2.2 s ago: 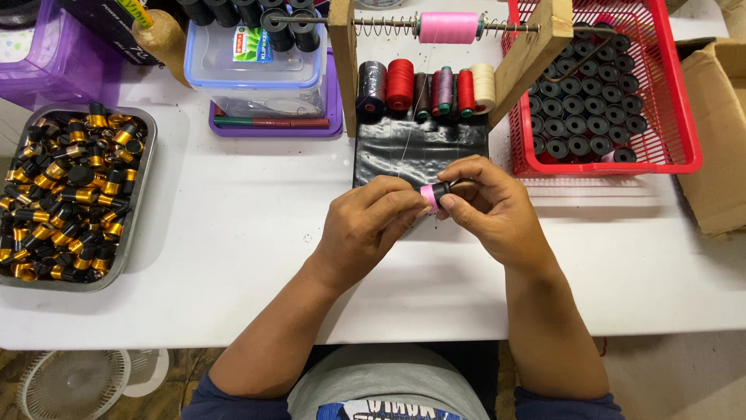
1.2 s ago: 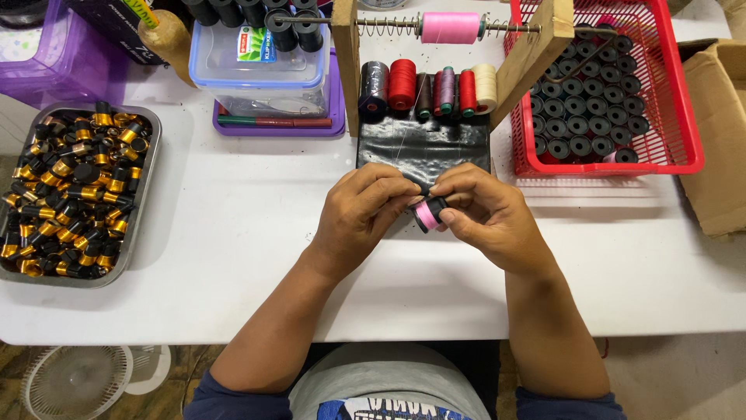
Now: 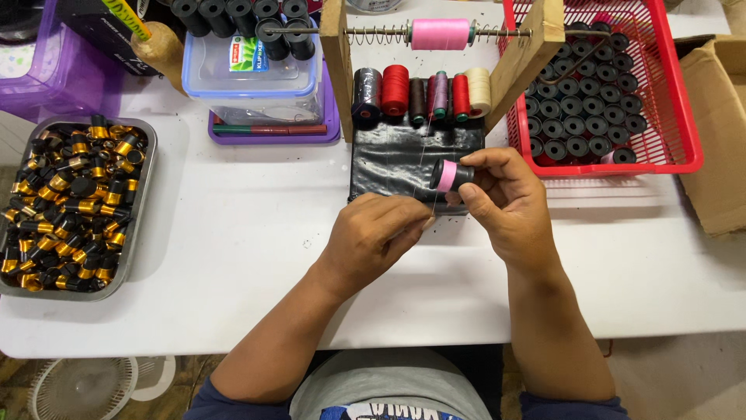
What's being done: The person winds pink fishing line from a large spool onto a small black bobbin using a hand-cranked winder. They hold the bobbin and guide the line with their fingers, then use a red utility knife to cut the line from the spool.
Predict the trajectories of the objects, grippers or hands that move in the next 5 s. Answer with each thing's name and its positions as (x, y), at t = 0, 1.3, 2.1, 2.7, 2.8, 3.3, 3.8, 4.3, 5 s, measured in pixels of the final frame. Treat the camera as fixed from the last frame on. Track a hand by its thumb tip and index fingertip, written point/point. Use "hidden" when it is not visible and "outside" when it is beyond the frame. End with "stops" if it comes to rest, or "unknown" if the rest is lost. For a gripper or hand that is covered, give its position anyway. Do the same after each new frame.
small black bobbin with pink line: (451, 176) (424, 214) (430, 238) (456, 187) (453, 189) (433, 210) (428, 223) (426, 236) (437, 260)
left hand: (428, 220)/(434, 214) (409, 208)/(413, 205) (413, 206)/(421, 200) (430, 219)/(432, 214) (429, 221)/(430, 214) (419, 214)/(421, 209) (420, 213)/(424, 207) (424, 226)/(427, 212) (419, 215)/(427, 208)
right hand: (461, 187)/(465, 164) (432, 228)/(432, 201) (442, 246)/(438, 222) (478, 190)/(475, 179) (473, 190)/(470, 182) (445, 208)/(445, 198) (442, 213)/(437, 205) (437, 220)/(431, 214) (453, 249)/(437, 240)

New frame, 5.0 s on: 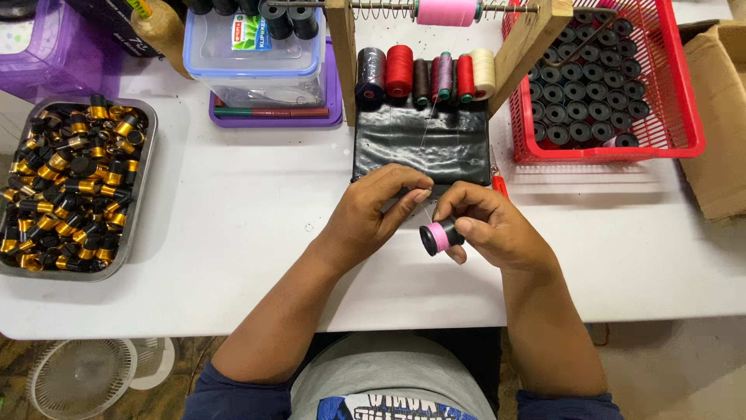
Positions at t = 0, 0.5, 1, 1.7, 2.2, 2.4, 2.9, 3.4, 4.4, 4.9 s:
small black bobbin with pink line: (441, 237) (479, 167) (458, 175) (439, 203) (433, 216) (433, 217) (449, 199) (453, 175) (460, 166) (482, 159)
left hand: (424, 190)/(432, 184) (442, 213)/(449, 205) (435, 208)/(440, 206) (423, 191)/(427, 188) (422, 188)/(426, 186) (422, 189)/(426, 186) (430, 192)/(439, 184) (441, 202)/(440, 161) (447, 212)/(452, 160) (435, 200)/(439, 153)
right hand: (457, 225)/(441, 218) (505, 167)/(490, 157) (478, 173)/(474, 165) (452, 198)/(447, 187) (446, 216)/(443, 201) (444, 222)/(442, 201) (458, 217)/(458, 188) (444, 189)/(465, 165) (460, 186)/(474, 156) (494, 174)/(496, 152)

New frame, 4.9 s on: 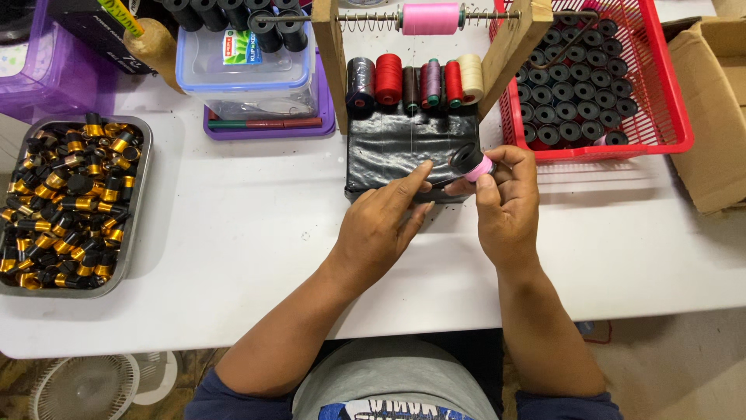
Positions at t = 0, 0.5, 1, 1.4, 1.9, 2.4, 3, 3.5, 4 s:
small black bobbin with pink line: (472, 163) (469, 174) (462, 183) (441, 215) (429, 195) (446, 173) (456, 165) (460, 165) (454, 177)
left hand: (428, 205)/(429, 159) (425, 200)/(431, 190) (417, 199)/(425, 190) (402, 182)/(410, 171) (398, 188)/(397, 186) (408, 195)/(409, 195) (417, 200)/(422, 190) (419, 199)/(424, 175) (411, 197)/(422, 170)
right hand: (484, 177)/(486, 155) (488, 176)/(483, 161) (487, 183)/(476, 169) (460, 213)/(449, 195) (436, 208)/(439, 184) (452, 192)/(460, 168) (456, 184)/(471, 156) (469, 179)/(474, 153) (467, 185)/(465, 161)

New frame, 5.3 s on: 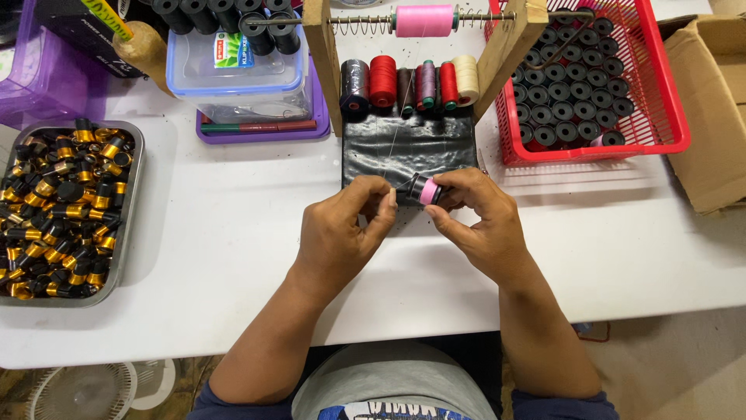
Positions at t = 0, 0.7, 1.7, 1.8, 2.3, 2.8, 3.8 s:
small black bobbin with pink line: (425, 190) (438, 173) (453, 171) (454, 172) (455, 179) (455, 186) (416, 215)
left hand: (396, 195)/(392, 197) (404, 200)/(402, 199) (411, 205)/(413, 179) (411, 206)/(413, 178) (410, 206)/(417, 179) (410, 207)/(418, 178) (385, 187)/(382, 175)
right hand: (427, 206)/(435, 179) (450, 192)/(458, 168) (460, 187)/(473, 159) (460, 187)/(469, 159) (469, 186)/(465, 166) (472, 191)/(463, 169) (425, 229)/(426, 198)

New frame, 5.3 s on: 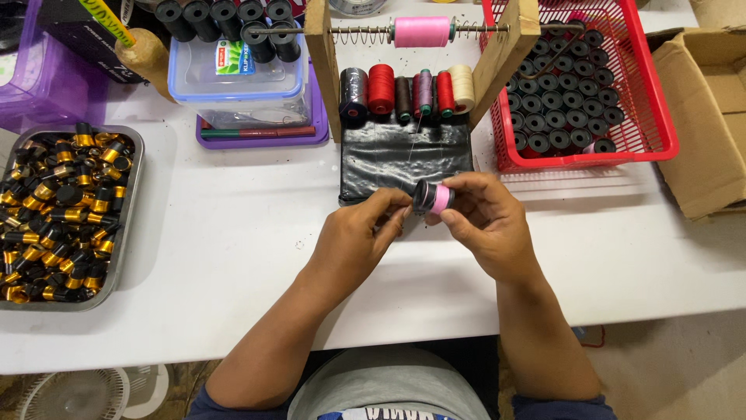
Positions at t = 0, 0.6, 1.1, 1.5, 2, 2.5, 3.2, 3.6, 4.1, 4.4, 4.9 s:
small black bobbin with pink line: (434, 197) (430, 208) (428, 210) (427, 230) (435, 232) (417, 307) (425, 273) (429, 329) (430, 333) (438, 255) (438, 299)
left hand: (405, 211)/(409, 204) (394, 224)/(396, 218) (385, 242)/(388, 240) (390, 252)/(399, 241) (390, 279)/(393, 272) (391, 255)/(393, 248) (396, 286)/(398, 276) (402, 276)/(403, 274) (404, 282)/(401, 282) (417, 314)/(417, 311) (409, 299)/(411, 295)
right hand: (440, 214)/(444, 182) (435, 227)/(443, 200) (432, 225)/(437, 202) (435, 250)/(441, 216) (437, 253)/(447, 224) (430, 325)/(427, 304) (431, 296)/(432, 272) (443, 351)/(437, 322) (445, 355)/(439, 330) (446, 279)/(449, 251) (454, 321)/(445, 290)

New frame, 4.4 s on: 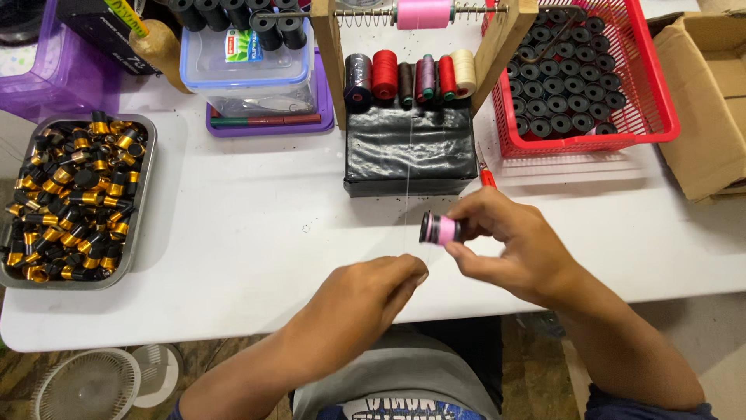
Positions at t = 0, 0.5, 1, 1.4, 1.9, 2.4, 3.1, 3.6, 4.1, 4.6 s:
small black bobbin with pink line: (441, 229) (440, 268) (429, 279) (439, 252) (441, 242) (438, 258) (431, 272) (436, 260) (436, 248) (440, 245)
left hand: (420, 284)/(420, 281) (412, 270)/(414, 267) (407, 254)/(406, 257) (414, 268)/(414, 265) (417, 284)/(418, 283) (420, 287)/(415, 289) (413, 266)/(419, 261) (416, 273)/(422, 270) (419, 296)/(422, 296) (422, 297)/(416, 303)
right hand: (448, 252)/(450, 224) (455, 289)/(447, 260) (444, 293)/(432, 274) (457, 273)/(448, 248) (452, 263)/(453, 233) (449, 281)/(449, 253) (438, 287)/(435, 272) (440, 277)/(436, 258) (443, 268)/(443, 244) (448, 266)/(448, 243)

